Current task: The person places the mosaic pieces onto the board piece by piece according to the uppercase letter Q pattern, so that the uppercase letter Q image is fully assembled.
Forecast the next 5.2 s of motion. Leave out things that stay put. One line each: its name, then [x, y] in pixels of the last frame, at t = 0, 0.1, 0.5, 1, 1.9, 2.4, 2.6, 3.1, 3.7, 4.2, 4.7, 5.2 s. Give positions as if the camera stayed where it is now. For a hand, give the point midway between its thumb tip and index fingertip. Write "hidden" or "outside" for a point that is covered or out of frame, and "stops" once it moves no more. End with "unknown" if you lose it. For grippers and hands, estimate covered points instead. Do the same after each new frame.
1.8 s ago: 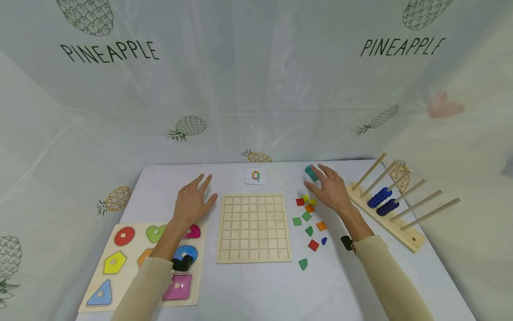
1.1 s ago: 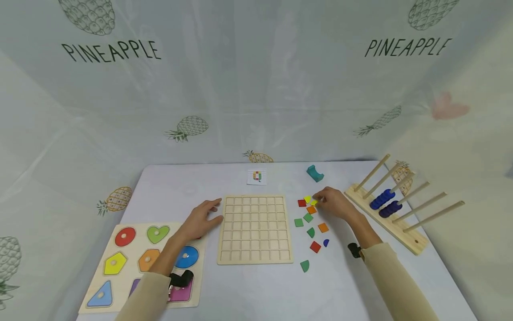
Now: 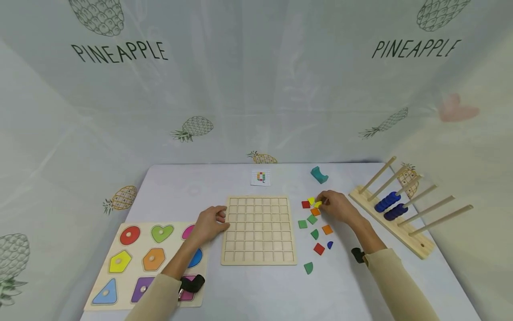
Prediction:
yellow quarter-circle mosaic piece: [317, 204] [318, 204] [317, 204] [317, 204] [293, 202] [272, 207] [266, 208] [259, 206] [249, 210] stops
right hand: [322, 206] [322, 206] [321, 206] [320, 206] [295, 203] [274, 209] [269, 209] [261, 206] [250, 210] stops

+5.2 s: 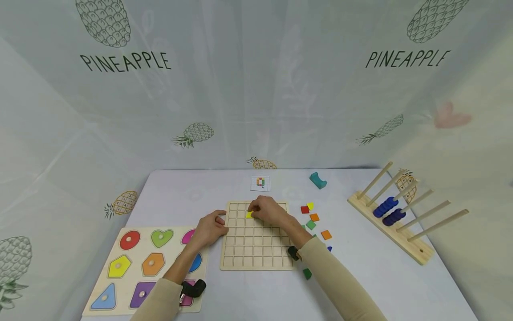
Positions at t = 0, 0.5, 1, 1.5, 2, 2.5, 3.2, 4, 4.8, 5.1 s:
right hand: [250, 216] [251, 216] [256, 212] [274, 208] [295, 204] [305, 207] [307, 211] [306, 212] stops

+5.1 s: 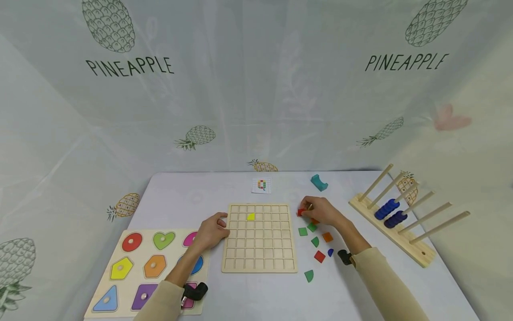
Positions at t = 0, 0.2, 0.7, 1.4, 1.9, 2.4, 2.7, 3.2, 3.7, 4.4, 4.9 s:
red square mosaic piece: [301, 212] [297, 212] [287, 211] [270, 212] [262, 214] [258, 215] stops
right hand: [304, 214] [301, 214] [290, 213] [273, 213] [265, 215] [261, 216] [261, 217] [261, 217] [261, 217] [261, 218] [272, 215]

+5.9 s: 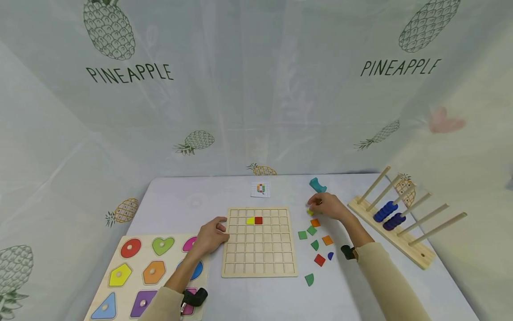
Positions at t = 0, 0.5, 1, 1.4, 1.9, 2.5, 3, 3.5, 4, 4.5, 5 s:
yellow quarter-circle mosaic piece: [310, 212] [310, 211] [311, 210] [311, 210] [309, 213] [307, 212] [291, 209] [276, 207] [266, 215] [265, 219] [266, 220]
right hand: [313, 208] [314, 214] [314, 213] [314, 215] [313, 216] [309, 215] [293, 210] [278, 208] [268, 216] [265, 220] [267, 221]

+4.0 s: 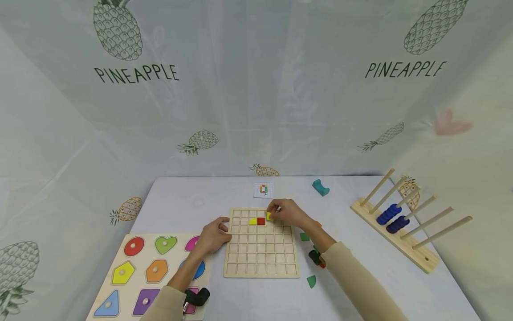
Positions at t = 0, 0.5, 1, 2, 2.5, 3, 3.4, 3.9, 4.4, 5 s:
right hand: [270, 217] [268, 221] [269, 222] [268, 223] [268, 223] [274, 219] [294, 218] [309, 228] [317, 233] [316, 234]

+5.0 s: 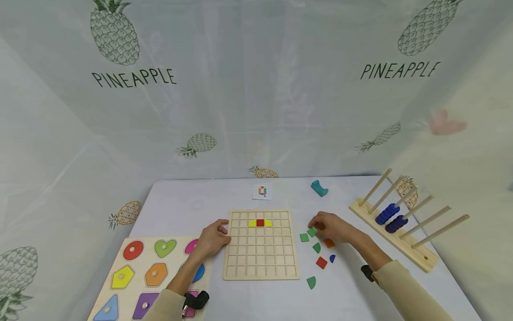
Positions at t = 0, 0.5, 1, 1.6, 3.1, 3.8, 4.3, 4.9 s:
green square mosaic piece: [312, 232] [312, 231] [310, 232] [302, 228] [269, 231] stops
right hand: [315, 235] [316, 233] [315, 233] [306, 229] [272, 232] [271, 232] [270, 232] [296, 230]

